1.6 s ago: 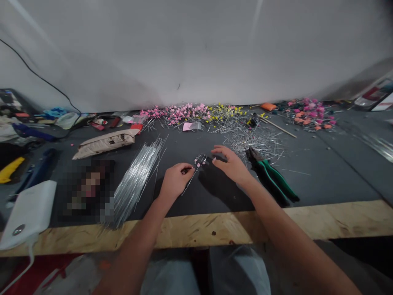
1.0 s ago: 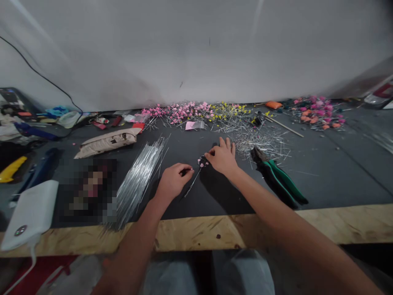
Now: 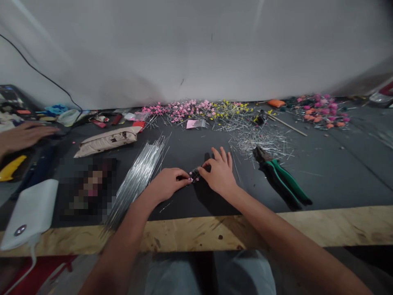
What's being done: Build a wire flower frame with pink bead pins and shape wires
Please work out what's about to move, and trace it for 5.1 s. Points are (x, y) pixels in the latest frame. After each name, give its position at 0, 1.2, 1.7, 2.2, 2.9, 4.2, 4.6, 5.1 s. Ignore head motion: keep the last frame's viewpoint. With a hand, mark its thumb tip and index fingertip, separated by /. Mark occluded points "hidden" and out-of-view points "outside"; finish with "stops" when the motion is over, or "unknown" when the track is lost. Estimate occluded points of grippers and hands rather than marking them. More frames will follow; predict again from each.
right hand: (200, 168)/(204, 169) (200, 170)/(204, 170) (199, 174)/(193, 174) (198, 180)/(196, 180) (197, 181)/(196, 181) (203, 181)/(202, 169) stops

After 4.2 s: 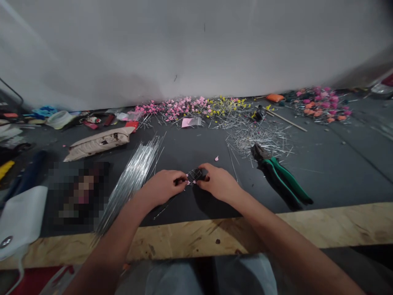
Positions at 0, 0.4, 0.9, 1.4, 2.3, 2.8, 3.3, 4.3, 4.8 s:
wire flower frame with pink beads: (192, 178) (192, 178) (191, 178) (192, 178) (187, 186) (192, 182) (194, 172) stops
pink bead pin: (188, 182) (187, 183) (187, 183) (187, 184) (188, 185) (193, 181) (195, 170) hidden hidden
pink bead pin: (217, 158) (217, 158) (217, 158) (217, 158) (217, 159) (215, 157) (209, 158) (205, 154) (204, 156)
left hand: (187, 183)/(188, 183) (186, 183)/(190, 184) (183, 183)/(190, 184) (186, 183)/(190, 184) (164, 232)/(171, 213) (186, 227)/(188, 216) (197, 199)/(197, 189) (202, 158)/(205, 156) (202, 159)/(205, 158)
right hand: (199, 182)/(198, 170) (199, 182)/(199, 171) (199, 182)/(199, 171) (199, 182)/(199, 171) (217, 165)/(216, 157) (214, 161)/(212, 155) (210, 154)/(210, 151) (205, 155)/(205, 154) (205, 156)/(207, 155)

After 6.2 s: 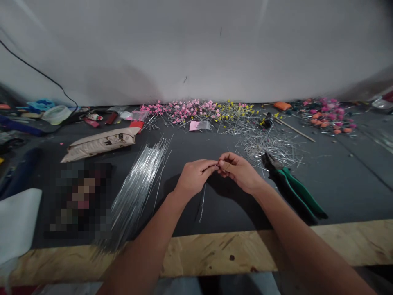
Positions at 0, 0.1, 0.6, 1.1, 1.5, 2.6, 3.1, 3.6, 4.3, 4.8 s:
wire flower frame with pink beads: (204, 193) (204, 193) (204, 193) (204, 193) (204, 193) (204, 193) (209, 177) (217, 180) stops
pink bead pin: (219, 163) (219, 163) (223, 159) hidden hidden hidden hidden (227, 172) stops
left hand: (216, 167)/(221, 165) (216, 167)/(220, 165) (206, 159)/(209, 157) (203, 156)/(203, 155) (205, 157)/(205, 156) (213, 164)/(210, 162) (207, 160)/(206, 156) (191, 168)/(192, 161) (197, 167)/(186, 155) unknown
right hand: (220, 163)/(220, 162) (220, 163)/(220, 162) (225, 157)/(224, 158) (226, 160)/(226, 160) (226, 164)/(220, 162) (218, 166)/(213, 162) (218, 168)/(210, 160) (228, 159)/(223, 157) stops

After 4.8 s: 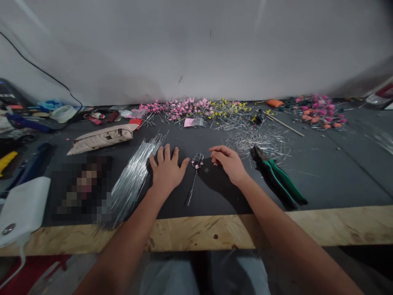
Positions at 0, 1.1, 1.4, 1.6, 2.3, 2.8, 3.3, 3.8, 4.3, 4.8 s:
right hand: (214, 153)/(209, 151) (218, 149)/(215, 147) (219, 149)/(215, 147) (219, 149)/(216, 147) (219, 149)/(216, 147) (205, 167)/(201, 156) (206, 165)/(202, 162) (204, 166)/(201, 168) (207, 162)/(204, 163) (211, 165)/(206, 150)

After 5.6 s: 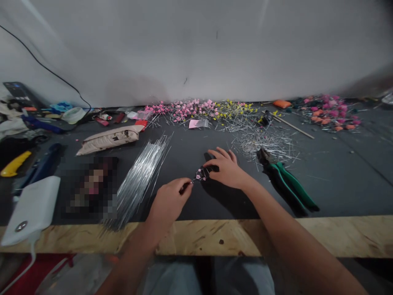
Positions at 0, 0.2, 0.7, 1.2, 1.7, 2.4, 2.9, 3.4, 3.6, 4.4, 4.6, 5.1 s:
wire flower frame with pink beads: (200, 176) (200, 177) (202, 176) (203, 176) (203, 177) (202, 178) (198, 175) (198, 157) stops
pink bead pin: (198, 176) (199, 178) (199, 178) (199, 178) (199, 178) (199, 180) (197, 175) (198, 156) stops
pink bead pin: (221, 164) (221, 164) (221, 164) (221, 164) (221, 164) (221, 164) (221, 164) (219, 164) (221, 160) (214, 156) (213, 157) (211, 158)
left hand: (191, 185)/(193, 184) (192, 183)/(194, 182) (198, 178)/(197, 182) (199, 178)/(198, 182) (197, 180)/(198, 181) (191, 183)/(188, 178) (191, 183)/(189, 186) (201, 165)/(198, 169) (203, 162)/(200, 167) (206, 154)/(208, 152) (192, 146)/(194, 142) (201, 153)/(202, 152)
right hand: (212, 173)/(204, 168) (214, 178)/(206, 171) (217, 179)/(206, 172) (216, 178)/(206, 172) (215, 179)/(206, 173) (215, 178)/(206, 170) (228, 162)/(225, 157) (222, 164)/(221, 163) (223, 159)/(222, 159) (218, 159)/(215, 152) (218, 158)/(215, 152) (216, 161)/(213, 154)

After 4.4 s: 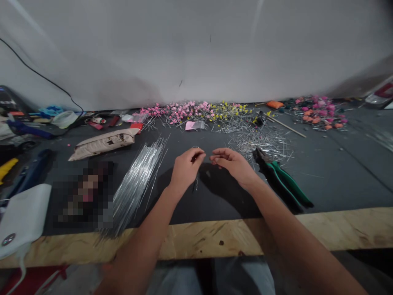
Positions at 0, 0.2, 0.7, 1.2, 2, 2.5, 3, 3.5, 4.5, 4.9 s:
left hand: (204, 156)/(205, 154) (189, 148)/(191, 144) (198, 155)/(200, 155) (208, 163)/(207, 159) (210, 169)/(212, 165) (199, 162)/(202, 159) (195, 157)/(197, 155) (191, 157)/(191, 154) (190, 150)/(192, 146) (190, 150)/(191, 147)
right hand: (216, 160)/(213, 154) (215, 160)/(213, 154) (213, 162)/(210, 156) (213, 162)/(208, 159) (212, 166)/(210, 168) (216, 164)/(216, 166) (213, 163)/(209, 160) stops

